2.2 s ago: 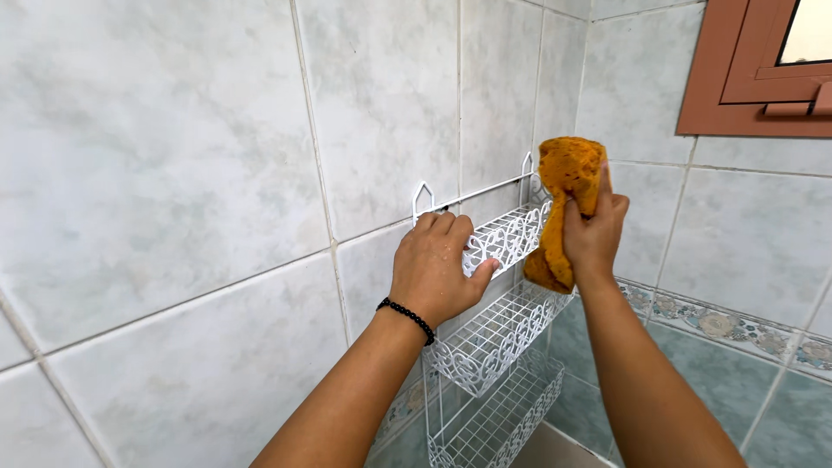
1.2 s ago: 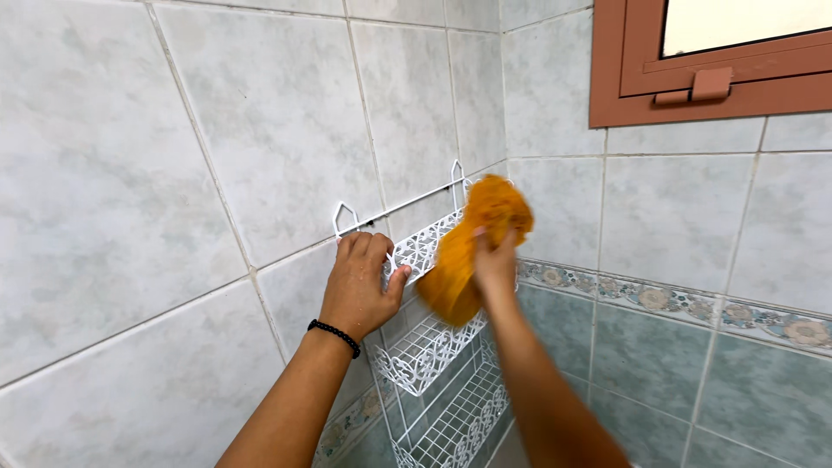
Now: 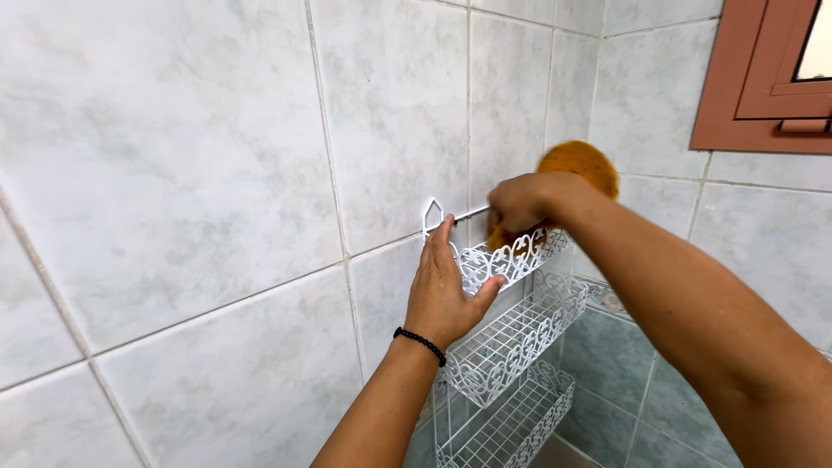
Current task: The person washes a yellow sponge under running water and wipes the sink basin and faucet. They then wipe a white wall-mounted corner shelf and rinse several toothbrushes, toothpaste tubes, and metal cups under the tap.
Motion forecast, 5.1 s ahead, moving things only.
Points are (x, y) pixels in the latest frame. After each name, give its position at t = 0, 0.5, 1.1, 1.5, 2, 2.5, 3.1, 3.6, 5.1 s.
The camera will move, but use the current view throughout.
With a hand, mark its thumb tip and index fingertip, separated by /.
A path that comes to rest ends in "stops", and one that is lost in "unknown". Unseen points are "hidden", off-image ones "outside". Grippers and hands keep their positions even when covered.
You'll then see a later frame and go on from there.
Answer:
yellow sponge: (556, 192) (536, 182) (506, 183) (550, 185) (577, 177) (502, 218) (509, 240) (524, 311) (567, 247)
left hand: (501, 280)/(444, 217) (499, 284)/(416, 215) (500, 279)/(417, 211) (497, 277)/(420, 209) (492, 275)/(418, 209) (488, 278)/(412, 210) (394, 220)/(409, 188) (458, 220)/(466, 242) (485, 270)/(448, 246)
right hand: (506, 229)/(493, 237) (500, 208)/(479, 202) (481, 202)/(464, 214) (510, 229)/(510, 224) (538, 210)/(532, 205) (484, 239)/(465, 259) (469, 261)/(427, 235) (475, 347)/(464, 326) (572, 220)/(559, 222)

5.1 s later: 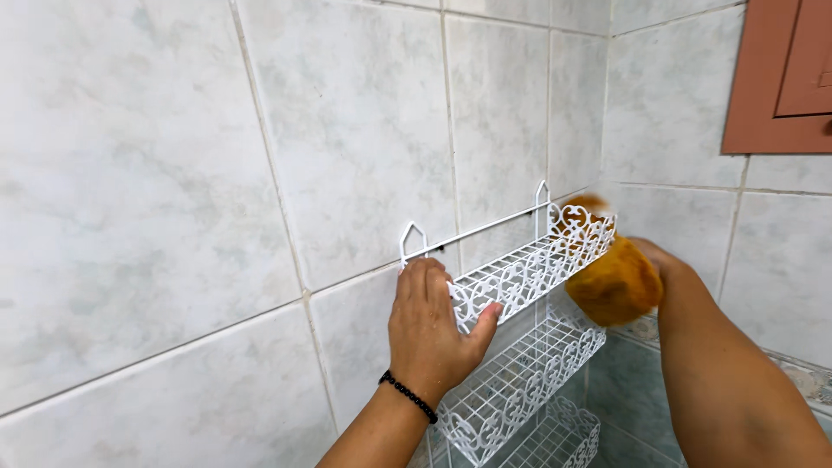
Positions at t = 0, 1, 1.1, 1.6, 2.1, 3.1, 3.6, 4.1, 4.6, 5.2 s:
yellow sponge: (608, 263) (538, 310) (520, 324) (497, 406) (673, 398) (516, 377) (567, 356) (588, 330) (592, 301) (537, 325)
left hand: (495, 308)/(450, 279) (489, 312)/(442, 281) (487, 313)/(441, 283) (501, 324)/(450, 291) (509, 315)/(463, 285) (496, 309)/(459, 293) (524, 434)/(483, 414) (497, 437)/(457, 429) (485, 432)/(441, 434) (492, 430)/(451, 382)
right hand: (614, 232)/(599, 234) (509, 269)/(493, 260) (493, 280)/(477, 270) (466, 364)/(451, 346) (657, 356)/(637, 333) (499, 375)/(484, 353) (531, 370)/(511, 332) (548, 328)/(528, 301) (548, 329)/(543, 322) (518, 335)/(484, 326)

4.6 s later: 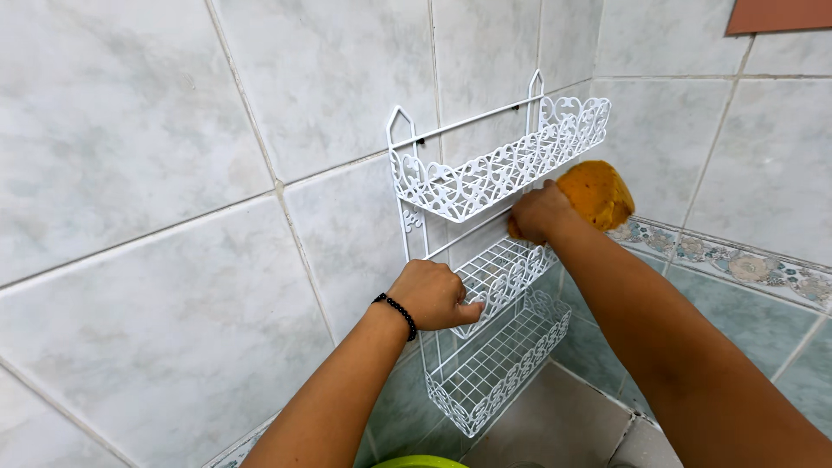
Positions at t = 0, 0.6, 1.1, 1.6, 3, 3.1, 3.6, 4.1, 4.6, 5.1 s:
yellow sponge: (576, 203) (526, 222) (502, 240) (491, 250) (498, 252) (501, 250) (527, 235) (506, 232) (497, 326) (560, 267)
left hand: (479, 309)/(441, 314) (485, 306)/(449, 271) (486, 300)/(446, 266) (487, 301)/(448, 264) (488, 302)/(454, 275) (488, 302)/(454, 276) (493, 300)/(459, 276) (497, 299)/(462, 271) (494, 291)/(469, 303) (480, 291)/(459, 313)
right hand: (534, 230)/(529, 225) (509, 232)/(476, 226) (500, 277)/(485, 291) (512, 250)/(478, 255) (530, 245)/(514, 240) (531, 240)/(517, 239) (554, 230)/(541, 223) (543, 240)/(524, 228) (508, 320)/(569, 303) (583, 235)/(609, 230)

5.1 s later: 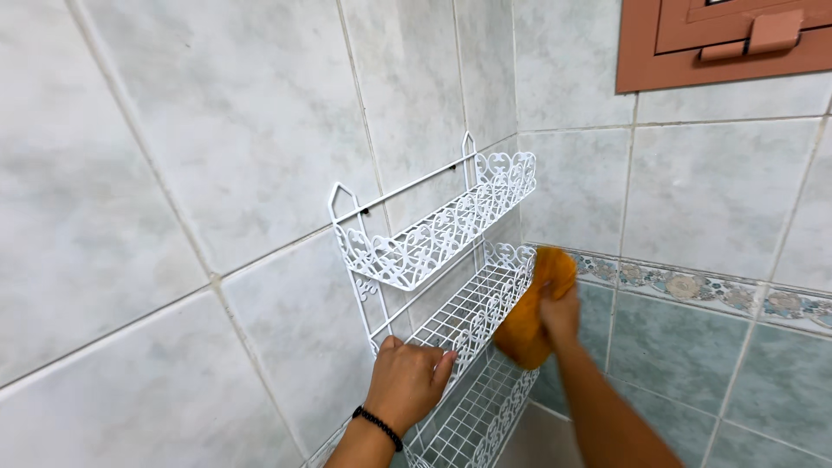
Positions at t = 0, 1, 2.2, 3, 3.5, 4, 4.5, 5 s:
yellow sponge: (534, 308) (489, 330) outside (419, 453) (481, 329) (479, 357) (420, 467) (488, 370)
left hand: (454, 354)/(435, 380) (461, 346)/(448, 371) (467, 368)/(445, 386) (445, 363)/(438, 341) (437, 365)/(445, 318) (443, 372)/(447, 320) (453, 384)/(459, 322) (447, 363)/(456, 312)
right hand: (551, 274)/(575, 265) (493, 323)/(478, 318) (465, 432)/(438, 422) (429, 401)/(407, 404) (499, 313)/(502, 310) (481, 336)/(478, 331) (414, 395)/(432, 382) (478, 343)/(515, 324)

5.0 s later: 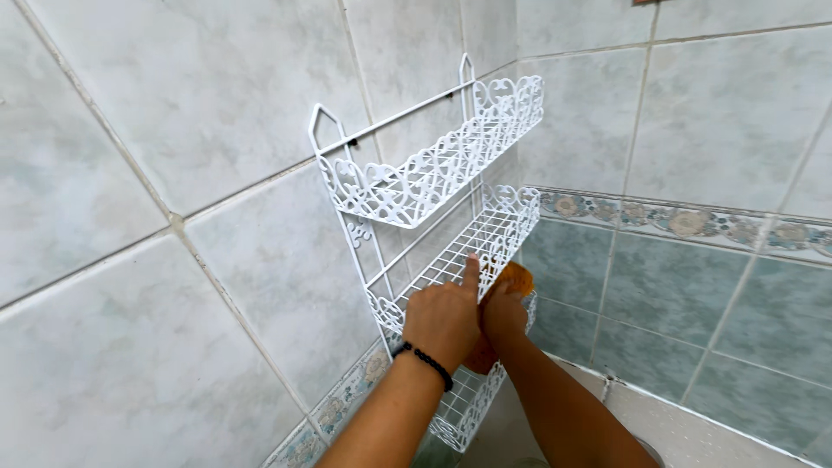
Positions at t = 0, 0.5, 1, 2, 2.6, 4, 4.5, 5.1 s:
yellow sponge: (497, 316) (502, 316) (495, 343) (481, 350) (536, 294) (497, 392) (512, 381) (532, 311)
left hand: (460, 310)/(467, 257) (464, 309)/(469, 257) (471, 312)/(477, 255) (466, 314)/(471, 259) (462, 319)/(475, 266) (474, 384)/(468, 393) (482, 398)/(477, 404) (478, 405)/(477, 400)
right hand: (486, 290)/(524, 270) (477, 291)/(496, 277) (467, 311)/(482, 294) (477, 355)/(473, 326) (550, 305)/(557, 278) (497, 369)/(530, 349) (523, 376)/(546, 358) (526, 292)/(515, 297)

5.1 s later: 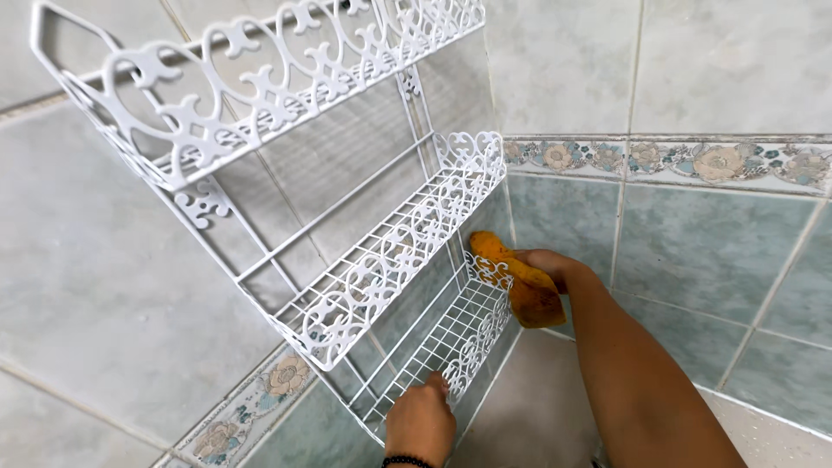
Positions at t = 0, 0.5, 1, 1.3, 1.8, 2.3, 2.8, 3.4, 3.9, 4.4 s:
yellow sponge: (520, 279) (492, 340) (475, 430) (487, 431) outside outside outside outside (507, 267) (552, 330)
left hand: (440, 396)/(441, 389) (438, 400)/(440, 390) (448, 379)/(440, 373) (420, 400)/(419, 383) (379, 409)/(389, 420) (386, 418)/(382, 405) (374, 449)/(358, 419) (391, 440)/(387, 393) (399, 368)/(389, 272) (389, 383)/(350, 274)
right hand: (513, 257)/(500, 262) (506, 303)/(489, 301) (474, 387)/(450, 390) (499, 402)/(472, 404) outside/(423, 461) outside/(399, 460) (345, 434)/(331, 419) (526, 460)/(508, 434) (511, 249)/(573, 197) (587, 315)/(608, 276)

